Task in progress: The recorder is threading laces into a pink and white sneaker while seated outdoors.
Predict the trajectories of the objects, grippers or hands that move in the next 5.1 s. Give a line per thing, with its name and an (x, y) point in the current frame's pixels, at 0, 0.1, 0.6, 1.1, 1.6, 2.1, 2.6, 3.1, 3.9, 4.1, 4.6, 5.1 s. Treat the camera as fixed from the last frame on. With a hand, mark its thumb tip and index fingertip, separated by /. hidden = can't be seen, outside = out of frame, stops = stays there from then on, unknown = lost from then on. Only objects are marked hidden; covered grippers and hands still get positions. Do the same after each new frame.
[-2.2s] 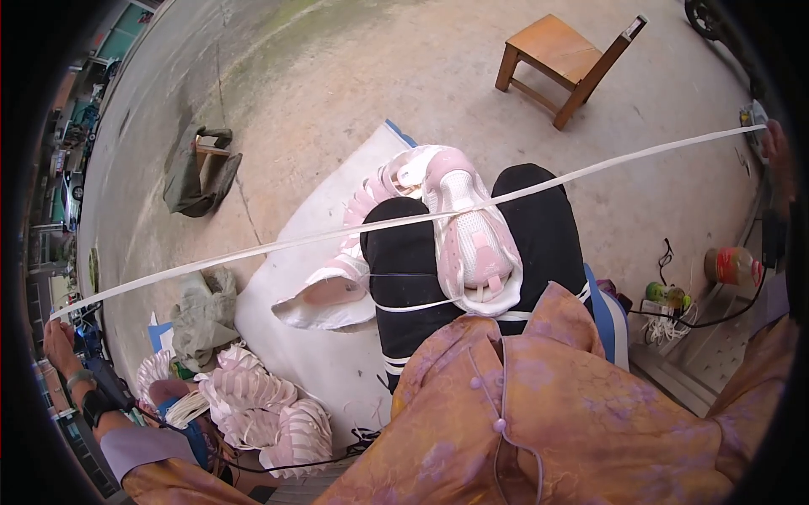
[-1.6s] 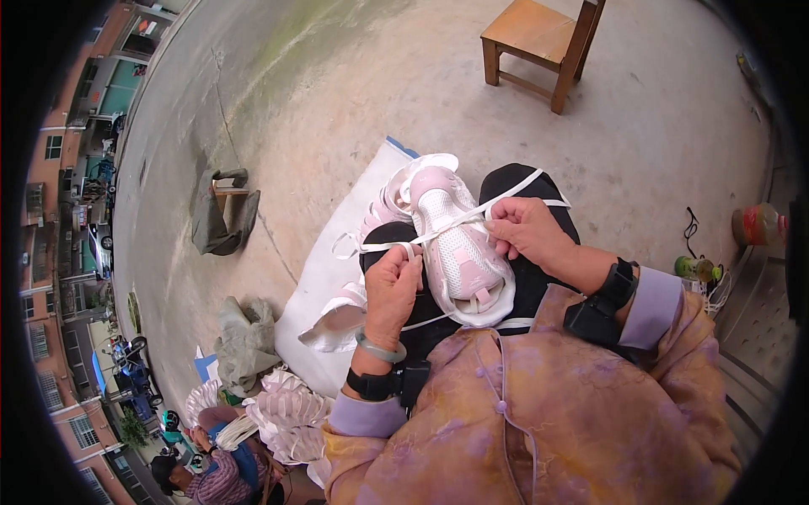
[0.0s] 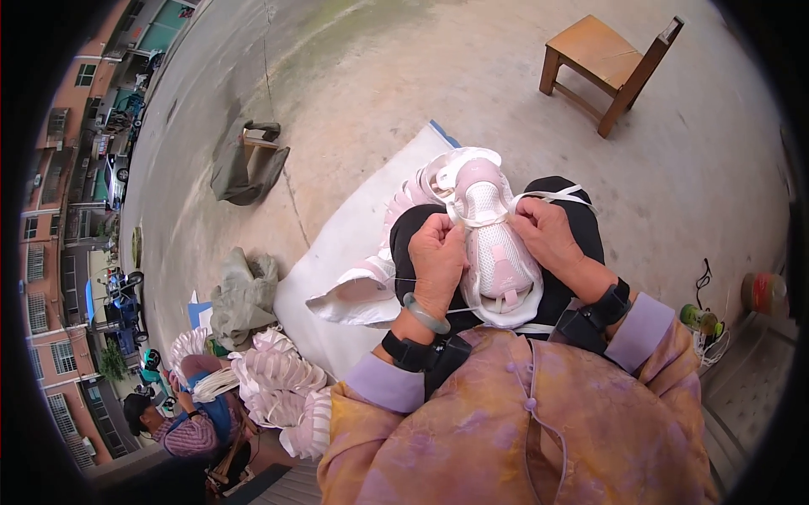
pink and white sneaker upper: (493, 242) (487, 243) (502, 241) (499, 237) (503, 232) (502, 243) (496, 243) (491, 218) (492, 220) (499, 248) stops
white shoelace: (485, 222) (479, 225) (499, 218) (497, 218) (502, 217) (498, 227) (490, 227) (473, 234) (482, 225) (496, 235) (496, 225) (490, 235)
left hand: (459, 221)/(460, 229) (456, 225)/(456, 232) (475, 220)/(465, 219) (491, 241)/(468, 210) (484, 240)/(479, 233) (481, 241)/(475, 237) (470, 246)/(466, 239) (473, 245)/(465, 242) (476, 241)/(474, 232) (473, 243)/(464, 218) (472, 229)/(453, 203) (457, 234)/(455, 231)
right hand: (510, 221)/(517, 221) (507, 220)/(514, 220) (518, 212)/(530, 214) (516, 224)/(517, 205) (523, 228)/(517, 210) (528, 237)/(520, 223) (518, 235)/(508, 213) (484, 247)/(490, 247) (485, 240)/(489, 239) (537, 262)/(540, 264) (652, 300)/(653, 305) (547, 274)/(540, 248)

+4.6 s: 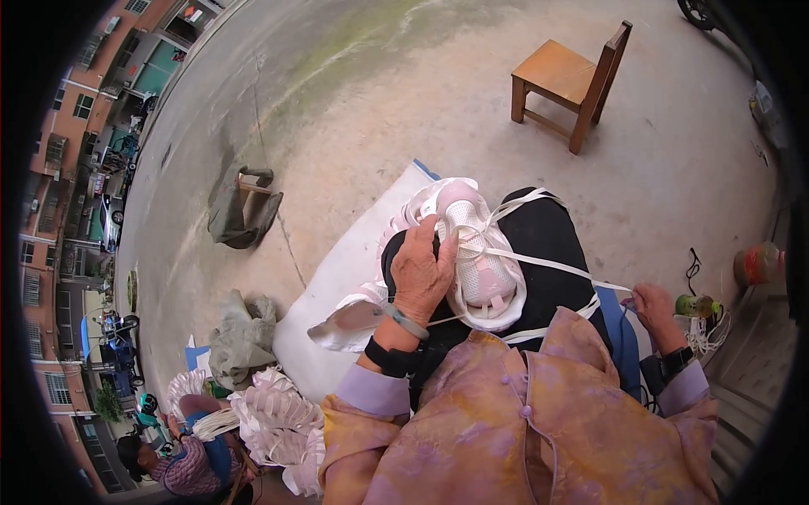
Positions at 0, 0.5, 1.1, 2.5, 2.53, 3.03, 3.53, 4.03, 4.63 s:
pink and white sneaker upper: (478, 255) (478, 256) (479, 253) (478, 256) (477, 257) (479, 258) (484, 258) (493, 265) (491, 265)
white shoelace: (480, 246) (471, 244) (471, 244) (471, 252) (470, 252) (468, 247) (478, 234) (487, 236) (500, 262)
left hand: (455, 241)/(436, 220) (442, 247)/(440, 245) (454, 244)/(452, 233) (443, 239)/(444, 230) (441, 240)/(443, 231) (448, 237)/(444, 231) (473, 245)/(460, 230) (480, 242)/(472, 237) (482, 231)/(477, 225)
right hand: (639, 292)/(641, 296) (529, 274)/(517, 249) (516, 278)/(513, 262) (648, 361)/(639, 344) (644, 358)/(635, 343) (566, 284)/(564, 272) (497, 260)/(492, 225) (502, 244)/(500, 235) (493, 235)/(489, 233)

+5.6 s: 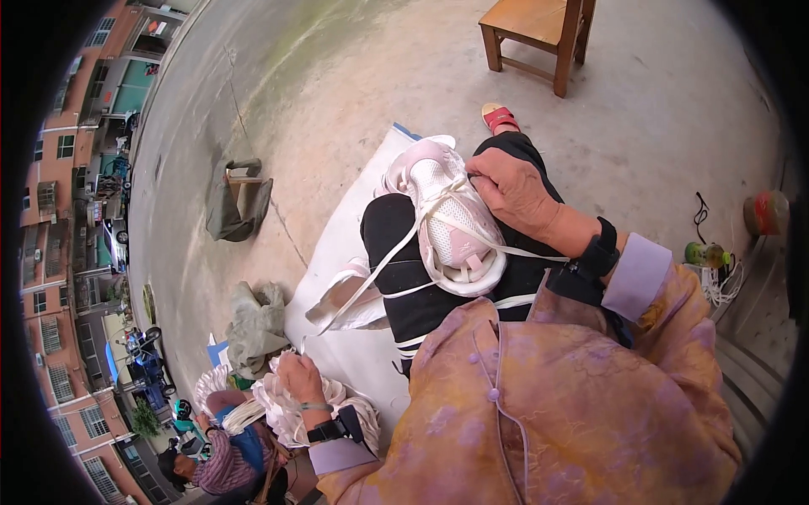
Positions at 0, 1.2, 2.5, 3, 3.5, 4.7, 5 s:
white shoelace: (440, 202) (440, 199) (417, 222) (436, 211) (438, 238) (451, 215) (434, 229)
left hand: (305, 358)/(301, 363) (444, 230)/(430, 232) (282, 474)/(295, 469) unknown
right hand: (482, 179)/(473, 170) (457, 183)/(458, 186) (540, 282)/(516, 251) unknown

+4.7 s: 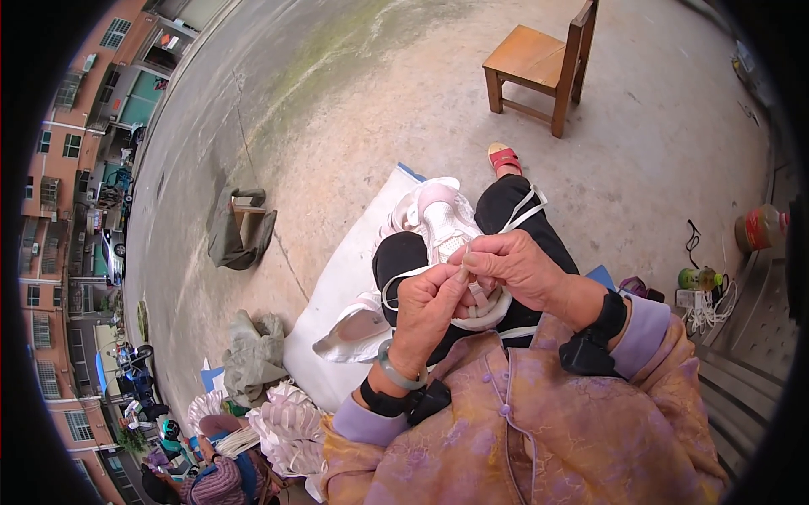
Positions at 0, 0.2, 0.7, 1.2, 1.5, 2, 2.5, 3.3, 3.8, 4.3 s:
pink and white sneaker upper: (453, 237) (453, 237) (453, 237) (453, 237) (453, 237) (449, 260) (465, 239) (442, 243) (450, 260) (452, 262)
white shoelace: (460, 256) (444, 269) (511, 227) (538, 278) (488, 285) (468, 291) (491, 281) (485, 265) (467, 299) (463, 281)
left hand: (462, 272)/(476, 279) (466, 282)/(464, 281) (521, 265)/(509, 246) (512, 319)/(499, 321) (531, 347)/(517, 347) (534, 341)/(519, 342) (563, 312)/(554, 309) (561, 306)/(556, 299) (530, 351)/(530, 341) (527, 361)/(522, 357)

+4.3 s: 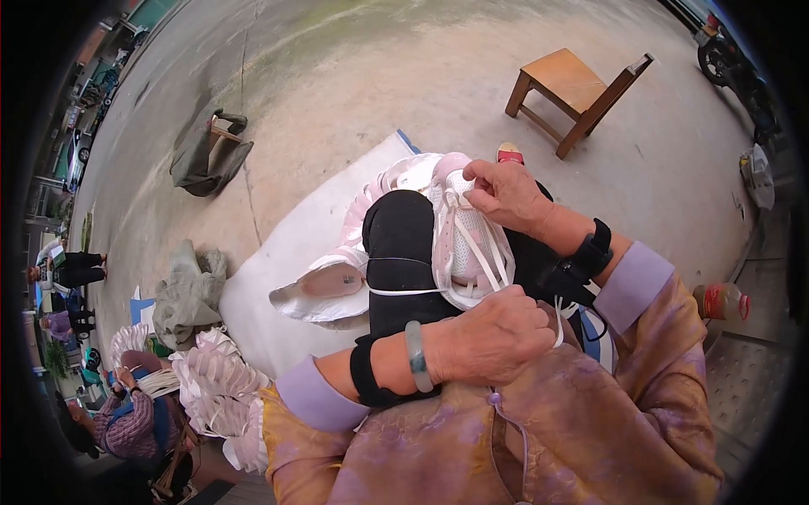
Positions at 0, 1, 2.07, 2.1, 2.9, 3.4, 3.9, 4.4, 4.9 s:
white shoelace: (482, 255) (477, 256) (479, 252) (478, 252) (488, 265) (493, 270) (498, 280) (504, 264) (512, 259)
left hand: (534, 351)/(532, 345) (527, 343)/(523, 336) (553, 322)/(538, 324) (554, 319)/(538, 325) (545, 381)/(561, 366) (547, 383)/(561, 368) (549, 415)/(564, 401) (581, 392)/(592, 376) (597, 382)/(593, 375)
right hand: (476, 191)/(475, 187) (483, 200)/(477, 195) (450, 186)/(472, 197) (451, 186)/(472, 197) (480, 214)/(481, 211) (497, 210)/(499, 210) (459, 193)/(474, 196) (517, 249)/(511, 247) (503, 255)/(485, 227)

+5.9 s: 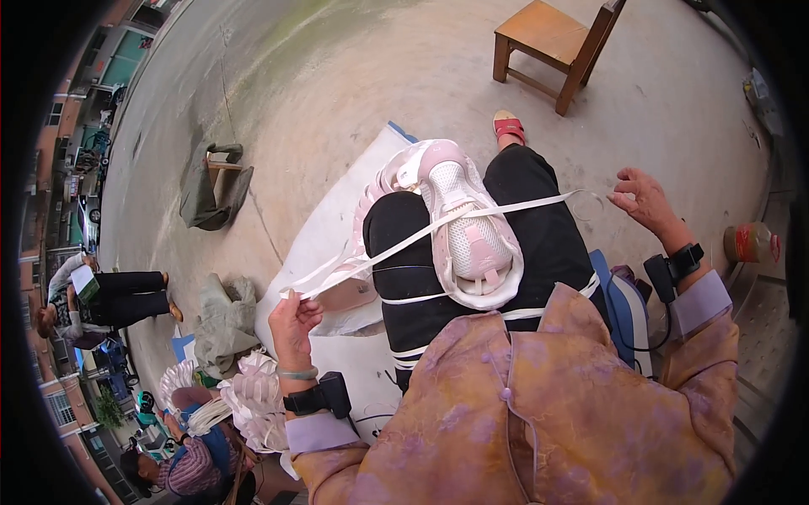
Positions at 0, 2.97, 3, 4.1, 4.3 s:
left hand: (290, 290)/(305, 298) (428, 261)/(434, 266) (427, 258)/(433, 261) (415, 231)/(421, 235) (417, 236)/(421, 237)
right hand: (612, 193)/(619, 191) (517, 231)/(518, 240) (509, 227)/(510, 236) (481, 206)/(486, 208) (485, 213)/(488, 211)

